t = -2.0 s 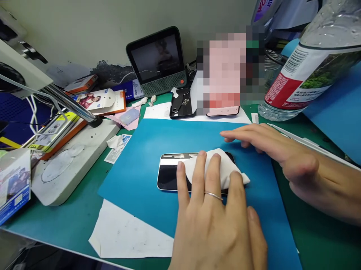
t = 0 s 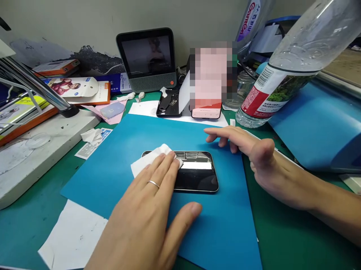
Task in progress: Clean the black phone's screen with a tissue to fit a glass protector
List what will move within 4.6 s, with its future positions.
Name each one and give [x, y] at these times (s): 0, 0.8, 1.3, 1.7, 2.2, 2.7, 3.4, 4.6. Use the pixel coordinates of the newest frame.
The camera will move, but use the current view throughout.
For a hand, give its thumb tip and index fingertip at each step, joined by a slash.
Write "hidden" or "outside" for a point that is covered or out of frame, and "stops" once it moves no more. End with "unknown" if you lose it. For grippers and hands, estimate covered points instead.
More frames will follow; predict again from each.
white tissue: [153, 160] [194, 167] [157, 160] [185, 169] [184, 169] [175, 167] [179, 175] [180, 175]
left hand: [202, 204]/[184, 160] [252, 244]/[228, 179] [208, 206]/[186, 161] [226, 237]/[212, 181] [218, 214]/[217, 180] [198, 205]/[207, 177] [189, 214]/[209, 186] [180, 214]/[208, 186]
right hand: [277, 142]/[202, 131] [274, 140]/[202, 130] [271, 136]/[203, 130] [272, 137]/[203, 131] [215, 173]/[199, 145] [215, 170]/[198, 147] [213, 159]/[198, 146] [212, 159]/[197, 145]

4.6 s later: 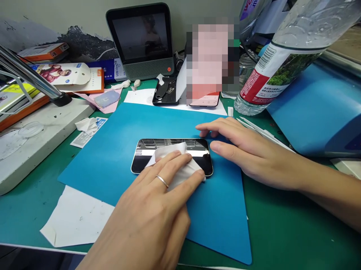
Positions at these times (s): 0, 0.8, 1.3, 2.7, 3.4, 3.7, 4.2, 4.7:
white tissue: [176, 160] [180, 151] [161, 145] [178, 150] [137, 148] [171, 150] [191, 157] [141, 149]
left hand: [175, 196]/[203, 171] [239, 211]/[207, 154] [216, 185]/[189, 143] [252, 214]/[210, 150] [192, 185]/[165, 142] [255, 217]/[200, 150] [291, 250]/[218, 156] [182, 185]/[163, 148]
right hand: [208, 144]/[194, 132] [207, 146]/[193, 131] [207, 143]/[193, 130] [207, 140]/[191, 130] [206, 142]/[192, 129] [208, 141]/[192, 127] [209, 142]/[194, 128] [204, 164]/[191, 130]

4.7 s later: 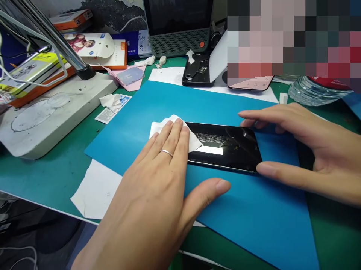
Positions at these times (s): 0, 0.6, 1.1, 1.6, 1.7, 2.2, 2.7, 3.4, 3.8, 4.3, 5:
white tissue: [172, 133] [202, 137] [232, 143] [173, 130] [161, 130] [150, 137] [146, 128] [154, 132] stops
black-rimmed glass screen protector: [209, 146] [209, 146] [209, 146] [209, 146] [209, 146] [209, 146] [209, 146] [196, 141] stops
left hand: [225, 181]/[195, 135] [296, 213]/[229, 136] outside/[264, 143] [215, 172]/[188, 123] [202, 167]/[179, 121] [148, 142]/[166, 143] [149, 145]/[159, 153] [159, 147]/[167, 132] [160, 149]/[167, 133] stops
right hand: [252, 160]/[237, 117] [252, 177]/[235, 119] [253, 172]/[235, 121] [254, 173]/[236, 116] [256, 170]/[237, 114] [249, 138]/[224, 111] [171, 115]/[167, 122] [167, 114]/[167, 122] [166, 113]/[167, 123] [163, 115]/[167, 123] [164, 114]/[167, 120]

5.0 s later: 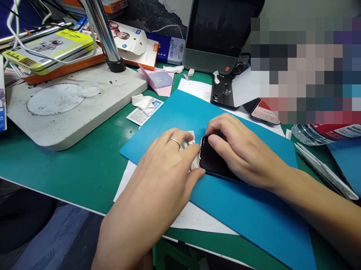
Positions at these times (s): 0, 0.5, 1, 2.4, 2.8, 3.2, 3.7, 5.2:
white tissue: [191, 149] [192, 149] [193, 153] [191, 156] [195, 158] [209, 158] [252, 161] [251, 164]
black-rimmed glass screen protector: [225, 161] [226, 160] [234, 155] hidden [245, 140] stops
left hand: [197, 164]/[203, 148] [203, 165]/[207, 142] [215, 161]/[206, 143] [193, 153]/[195, 143] [196, 152]/[193, 159] [209, 151]/[208, 152] [318, 222]/[259, 161] [303, 219]/[259, 161]
right hand: [210, 135]/[207, 139] [215, 132]/[213, 137] [213, 166]/[201, 137] unknown

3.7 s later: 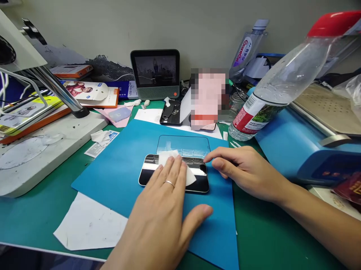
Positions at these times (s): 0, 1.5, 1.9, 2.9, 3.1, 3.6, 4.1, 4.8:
white tissue: [174, 165] [177, 167] [197, 168] [156, 168] [156, 166] [204, 176] [165, 171] [167, 167]
left hand: [211, 203]/[187, 163] [212, 205]/[188, 163] [238, 206]/[212, 164] [170, 193]/[164, 158] [172, 188]/[163, 155] [262, 234]/[214, 175] [191, 206]/[175, 163] [200, 207]/[179, 162]
right hand: [208, 159]/[205, 167] [208, 153]/[225, 174] [209, 154]/[223, 174] [206, 155]/[216, 175] [205, 157]/[218, 176] [210, 157]/[219, 178] [210, 156]/[219, 175] [207, 171]/[226, 190]

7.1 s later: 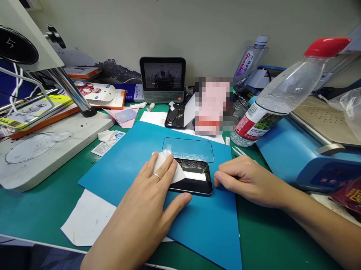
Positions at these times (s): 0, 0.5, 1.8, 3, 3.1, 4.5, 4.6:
white tissue: [169, 166] [182, 171] [154, 171] [203, 167] [203, 167] [172, 166] [178, 166]
left hand: [188, 193]/[179, 162] [211, 203]/[191, 165] [172, 197]/[165, 164] [242, 214]/[217, 169] [238, 210]/[217, 169] [205, 203]/[181, 160] [212, 204]/[187, 160]
right hand: [212, 174]/[226, 193] [212, 173]/[226, 191] [212, 172]/[218, 190] [214, 178]/[239, 189] [215, 178]/[240, 189] [211, 172]/[219, 191] [211, 173]/[220, 192]

